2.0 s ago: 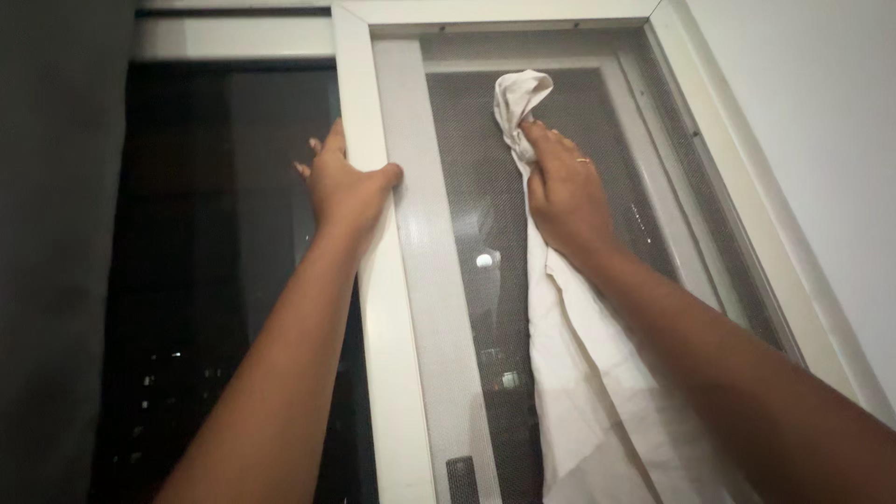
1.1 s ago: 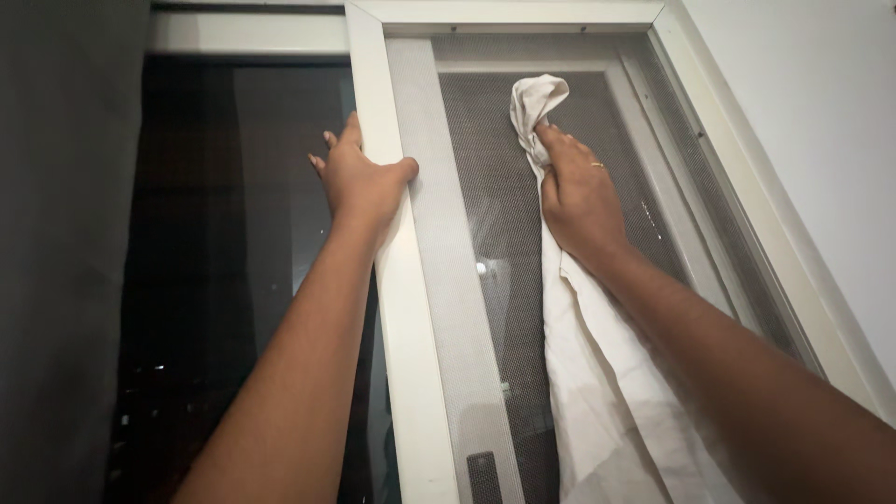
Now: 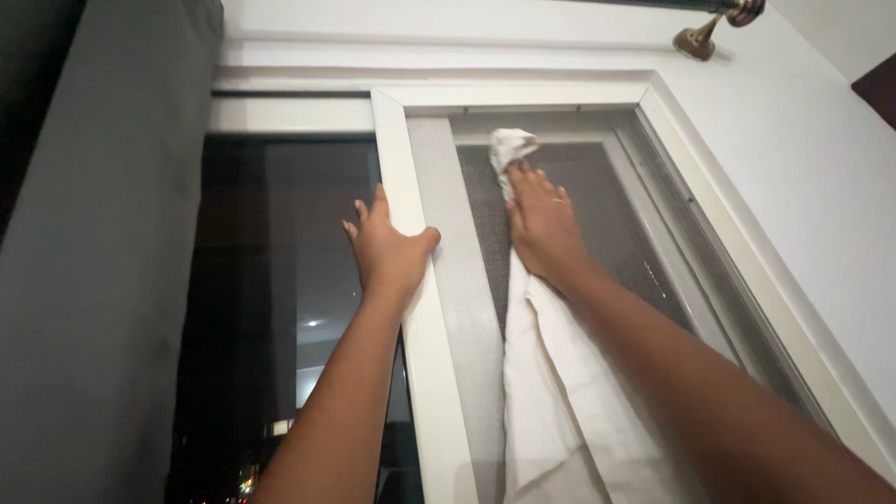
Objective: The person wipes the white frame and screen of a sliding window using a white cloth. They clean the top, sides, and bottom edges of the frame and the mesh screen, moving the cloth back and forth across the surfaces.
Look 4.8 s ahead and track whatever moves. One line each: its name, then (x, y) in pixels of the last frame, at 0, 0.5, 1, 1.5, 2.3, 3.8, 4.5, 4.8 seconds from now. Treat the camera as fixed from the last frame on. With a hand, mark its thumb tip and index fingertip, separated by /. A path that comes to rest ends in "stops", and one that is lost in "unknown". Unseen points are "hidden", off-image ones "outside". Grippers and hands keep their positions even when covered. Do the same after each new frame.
white cloth: (553, 350) (599, 352) (713, 369) (695, 375) (700, 368) (394, 377) (557, 351) (611, 354)
white-framed sliding mesh screen: (574, 308) (574, 308) (552, 312) (521, 307) (496, 313) (303, 328) (268, 246) (268, 246)
left hand: (436, 237)/(376, 186) (422, 239)/(370, 193) (388, 243)/(340, 185) (474, 253)/(439, 206) (492, 289)/(444, 236) (333, 307)/(302, 264) (521, 207)/(499, 206) (569, 236)/(553, 246)
right hand: (507, 202)/(511, 166) (565, 209)/(561, 179) (656, 249)/(664, 205) (677, 254)/(679, 238) (669, 262)/(669, 229) (436, 285)/(430, 242) (554, 238)/(550, 218) (591, 251)/(605, 216)

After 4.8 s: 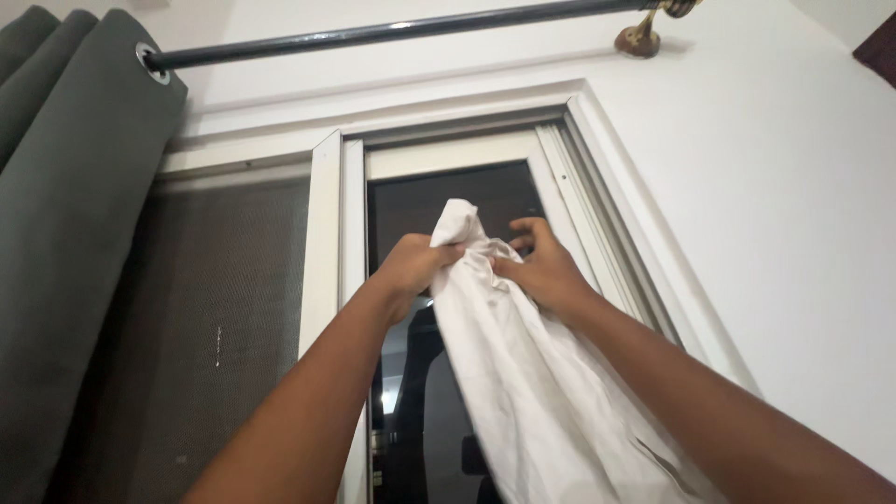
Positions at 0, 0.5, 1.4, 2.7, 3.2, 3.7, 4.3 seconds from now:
white cloth: (521, 357) (476, 363) (401, 321) (415, 275) (470, 297) (405, 280) (552, 289)
left hand: (463, 250)/(465, 259) (437, 221)/(445, 227) (347, 200)/(322, 156) (351, 194)/(318, 153) (349, 204)/(327, 161) (345, 208)/(340, 159) (343, 202)/(335, 158)
right hand: (495, 260)/(513, 225) (456, 268)/(448, 212) (380, 237)/(347, 200) (394, 133)/(387, 117) (373, 132)/(381, 118) (383, 173)/(356, 127) (498, 172)/(455, 143)

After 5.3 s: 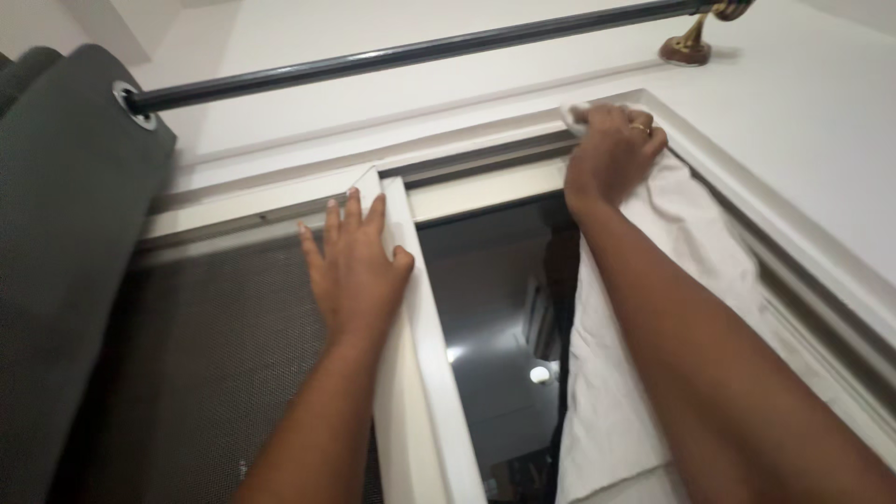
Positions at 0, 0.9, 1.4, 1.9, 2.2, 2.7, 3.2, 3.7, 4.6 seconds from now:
white cloth: (630, 322) (688, 278) (564, 285) (558, 362) (623, 342) (543, 322) (674, 427) (626, 353) (681, 417)
left hand: (395, 254)/(375, 199) (399, 256)/(372, 190) (398, 254)/(368, 192) (504, 281)/(452, 224) (714, 396)/(581, 327) (561, 297)/(512, 276) (587, 234)/(538, 216) (487, 319)/(452, 286) (778, 397)/(562, 286)
right hand: (601, 129)/(583, 116) (558, 163)/(544, 121) (443, 211)/(411, 179) (505, 241)/(501, 200) (573, 175)/(579, 149) (746, 265)/(764, 223) (675, 362)/(595, 302) (655, 351)/(638, 300) (648, 320)/(619, 277)

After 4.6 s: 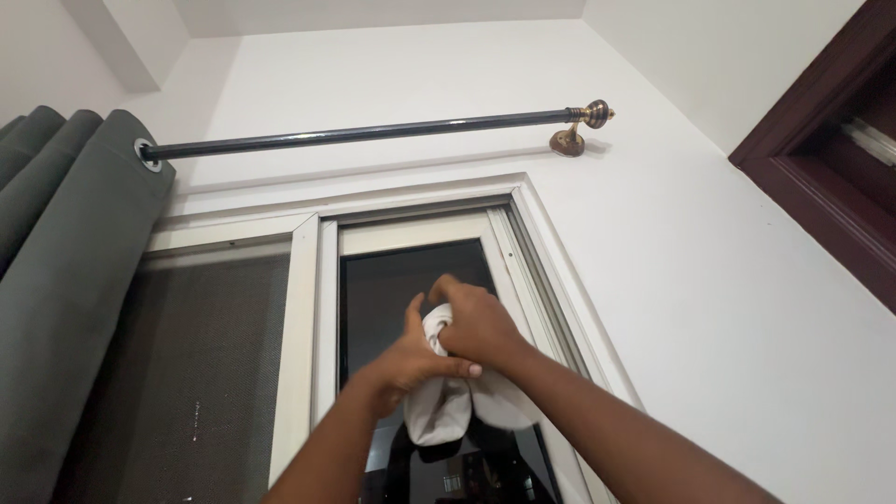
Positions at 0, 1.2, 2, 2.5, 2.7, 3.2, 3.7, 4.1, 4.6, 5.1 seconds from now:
white cloth: (451, 385) (408, 296) (413, 273) (400, 239) (373, 233) (334, 226) (400, 220) (409, 270) (395, 282) (397, 287)
left hand: (475, 371)/(406, 299) (398, 288)/(405, 280) (387, 280)/(373, 273) (333, 293)/(289, 239) (314, 291)/(277, 252) (307, 291)/(284, 256) (300, 285)/(282, 252) (302, 292)/(287, 260) (331, 361)/(287, 298) (326, 364)/(291, 298)
right hand: (446, 325)/(436, 296) (431, 320)/(422, 276) (429, 292)/(405, 251) (426, 262)/(416, 215) (397, 251)/(381, 210) (340, 236)/(315, 205) (400, 228)/(391, 206) (426, 280)/(401, 255) (405, 301)/(381, 276) (402, 303)/(379, 278)

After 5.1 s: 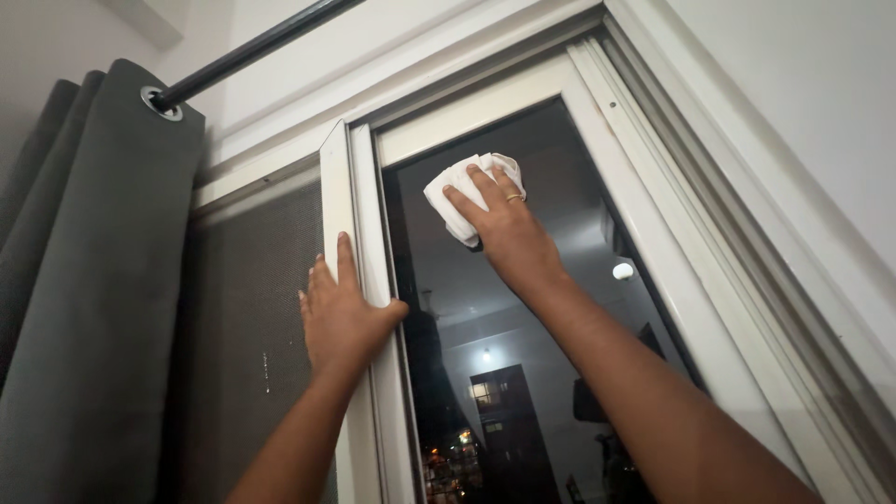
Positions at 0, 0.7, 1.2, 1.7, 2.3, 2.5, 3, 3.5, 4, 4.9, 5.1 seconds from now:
white cloth: (472, 196) (457, 221) (427, 244) (438, 235) (453, 240) (430, 226) (395, 205) (387, 220) (439, 242) (546, 177) (499, 99)
white-framed sliding glass pane: (525, 319) (525, 319) (519, 320) (525, 310) (503, 208) stops
left hand: (396, 314)/(335, 235) (400, 310)/(337, 231) (399, 308)/(339, 228) (404, 297)/(345, 226) (405, 305)/(349, 239) (397, 308)/(346, 244) (386, 323)/(338, 256) (369, 320)/(327, 250) (396, 259)/(366, 196) (388, 253)/(362, 210) (359, 202)/(331, 156)
right hand: (483, 219)/(444, 188) (474, 243)/(433, 212) (445, 273)/(398, 237) (461, 260)/(417, 223) (475, 262)/(438, 229) (447, 255)/(416, 212) (413, 240)/(383, 185) (397, 262)/(382, 196) (457, 262)/(449, 216) (562, 202)/(557, 150) (521, 125)/(514, 65)

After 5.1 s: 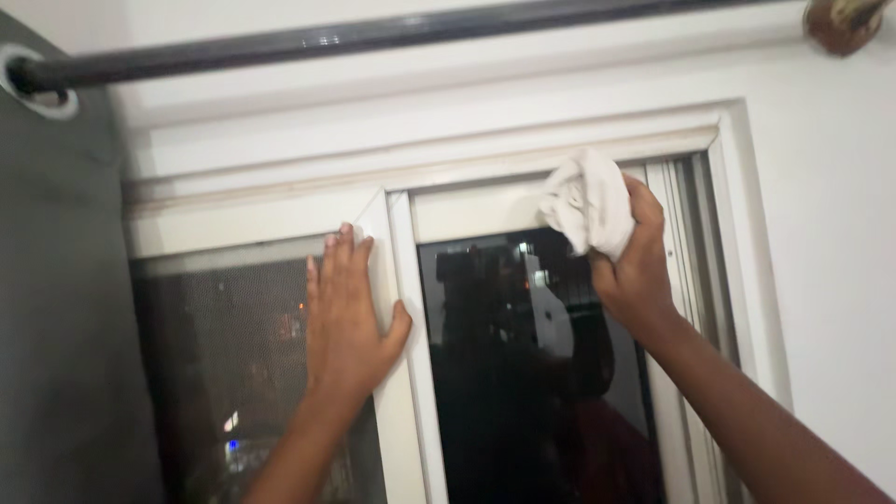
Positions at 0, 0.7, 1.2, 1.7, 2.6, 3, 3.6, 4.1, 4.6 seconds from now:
white cloth: (588, 204) (521, 102) (456, 125) (576, 112) (526, 125) (682, 102) (583, 102) (750, 69) (763, 73)
left hand: (399, 304)/(364, 236) (412, 166)/(380, 91) (399, 151)/(385, 125) (404, 187)/(358, 124) (409, 202)/(366, 144) (418, 200)/(375, 142) (423, 212)/(377, 145) (422, 208)/(373, 147) (421, 211)/(369, 147)
right hand: (603, 244)/(627, 183) (470, 154)/(485, 75) (460, 171)/(434, 120) (566, 157)/(553, 94) (521, 164)/(506, 130) (655, 140)/(662, 94) (575, 133)/(555, 116) (749, 103)/(725, 86) (751, 116)/(729, 89)

